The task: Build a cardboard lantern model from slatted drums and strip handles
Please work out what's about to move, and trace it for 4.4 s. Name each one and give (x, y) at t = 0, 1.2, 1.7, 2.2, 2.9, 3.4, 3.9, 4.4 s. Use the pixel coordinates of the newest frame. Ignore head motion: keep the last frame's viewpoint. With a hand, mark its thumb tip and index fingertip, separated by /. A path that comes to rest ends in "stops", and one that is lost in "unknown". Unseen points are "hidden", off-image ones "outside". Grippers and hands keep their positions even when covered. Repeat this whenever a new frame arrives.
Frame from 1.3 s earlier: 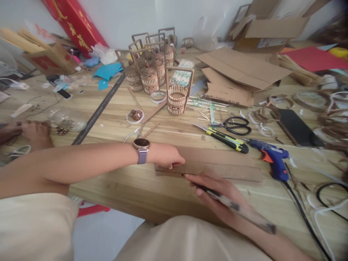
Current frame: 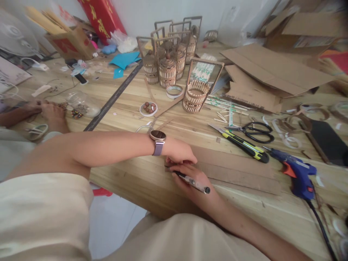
black and clear pen: (191, 182) (190, 184) (219, 192) (323, 182) (208, 134) stops
yellow and black utility knife: (243, 144) (243, 144) (243, 144) (243, 144) (229, 135) (308, 175) (309, 224) (295, 231)
wide rectangular cardboard sheet: (226, 163) (226, 163) (226, 163) (226, 163) (221, 172) (221, 166) (210, 166) (207, 165)
straight cardboard template strip: (223, 175) (223, 175) (222, 175) (222, 174) (219, 169) (214, 149) (210, 144) (211, 142)
left hand: (177, 163)/(182, 167) (177, 163)/(182, 167) (178, 165)/(182, 167) (178, 165)/(182, 165) (203, 172)/(202, 169) (209, 164)/(205, 159) (216, 186)/(216, 164) (211, 185)/(210, 158)
right hand: (173, 173)/(167, 171) (175, 175)/(167, 172) (197, 180)/(189, 177) (287, 182)/(302, 203) (229, 141)/(233, 137) (293, 157)/(282, 159) (290, 199)/(282, 197) (279, 220)/(255, 186)

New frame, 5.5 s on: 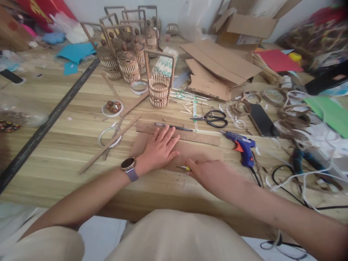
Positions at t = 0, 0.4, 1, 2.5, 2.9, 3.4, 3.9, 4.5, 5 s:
yellow and black utility knife: (188, 169) (185, 169) (183, 168) (187, 170) (189, 170) (194, 172) (199, 173) (204, 174) (209, 175)
right hand: (190, 172)/(192, 171) (193, 172)/(189, 168) (201, 170)/(188, 168) (208, 173)/(194, 172) (209, 173)/(196, 172) (215, 174)/(199, 171) (220, 175)/(201, 169) (225, 175)/(207, 171) (230, 176)/(209, 170)

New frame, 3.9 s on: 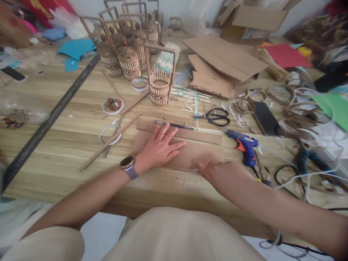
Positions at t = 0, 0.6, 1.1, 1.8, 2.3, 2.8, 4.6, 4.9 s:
yellow and black utility knife: (199, 171) (204, 172) (209, 174) (215, 175) (219, 177) (223, 178) (242, 182) (242, 181)
right hand: (221, 174)/(202, 168) (226, 174)/(207, 170) (231, 175)/(210, 168) (239, 176)/(214, 170) (244, 178)/(217, 171) (248, 177)/(219, 168) (260, 184)/(249, 183) (240, 181)/(243, 182)

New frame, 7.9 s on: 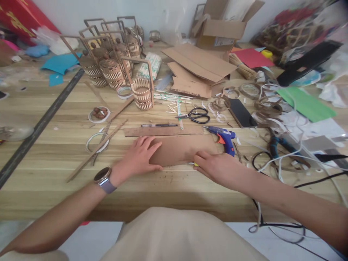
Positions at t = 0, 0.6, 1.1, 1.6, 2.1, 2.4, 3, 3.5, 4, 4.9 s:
yellow and black utility knife: (196, 165) (170, 161) (169, 162) (165, 162) (165, 162) (171, 162) (183, 161) (197, 155) (169, 162) (208, 152)
right hand: (196, 165)/(199, 164) (173, 162)/(175, 160) (172, 163)/(174, 160) (178, 159)/(171, 161) (178, 160)/(169, 161) (187, 159)/(177, 160) (198, 157)/(186, 159) (195, 157)/(193, 157) (172, 161)/(175, 161) (206, 154)/(196, 152)

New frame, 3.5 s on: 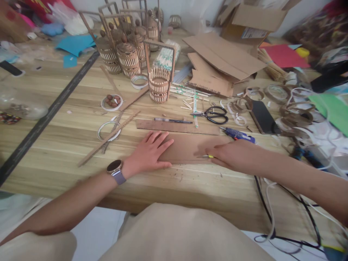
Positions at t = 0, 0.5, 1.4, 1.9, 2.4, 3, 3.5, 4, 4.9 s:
yellow and black utility knife: (210, 157) (179, 159) (223, 155) (170, 158) (166, 159) (166, 159) (162, 160) (166, 160) (170, 159)
left hand: (170, 165)/(172, 141) (171, 166)/(172, 141) (170, 166)/(171, 140) (162, 167)/(166, 140) stops
right hand: (208, 158)/(205, 158) (182, 159)/(185, 160) (221, 157)/(209, 153) (172, 160)/(174, 158) (178, 159)/(173, 160) (178, 160)/(173, 160) (180, 166)/(165, 158) (185, 165)/(171, 160) (175, 161)/(176, 161)

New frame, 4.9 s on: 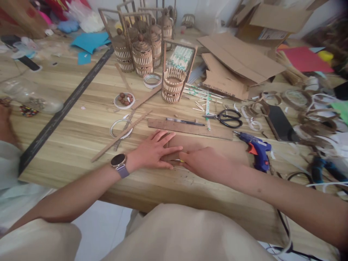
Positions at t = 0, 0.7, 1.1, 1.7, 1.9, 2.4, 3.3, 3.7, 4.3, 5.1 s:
yellow and black utility knife: (182, 161) (176, 161) (213, 166) (231, 191) (236, 182) (249, 184) (236, 178) (229, 172) (208, 159) (203, 157)
wide rectangular cardboard sheet: (202, 150) (202, 150) (199, 150) (195, 157) (198, 136) (186, 152) (180, 155) (174, 155) (166, 152) (164, 153)
long thin cardboard strip: (122, 136) (122, 136) (122, 136) (122, 136) (122, 136) (122, 136) (115, 122) (141, 112) stops
left hand: (172, 168)/(182, 148) (173, 168)/(182, 148) (172, 166)/(181, 148) (181, 153)/(168, 155) (178, 150)/(171, 153) (191, 180)/(187, 177) (127, 114)/(129, 112) (174, 134)/(175, 126) (190, 145)/(195, 130) (194, 146)/(197, 132)
right hand: (187, 162)/(187, 162) (193, 162)/(183, 160) (227, 165)/(216, 164) (225, 189)/(225, 194) (223, 182)/(218, 175) (222, 172)/(220, 163) (214, 169)/(212, 164) (210, 164)/(206, 161) (209, 160)/(210, 159) (224, 164)/(207, 159)

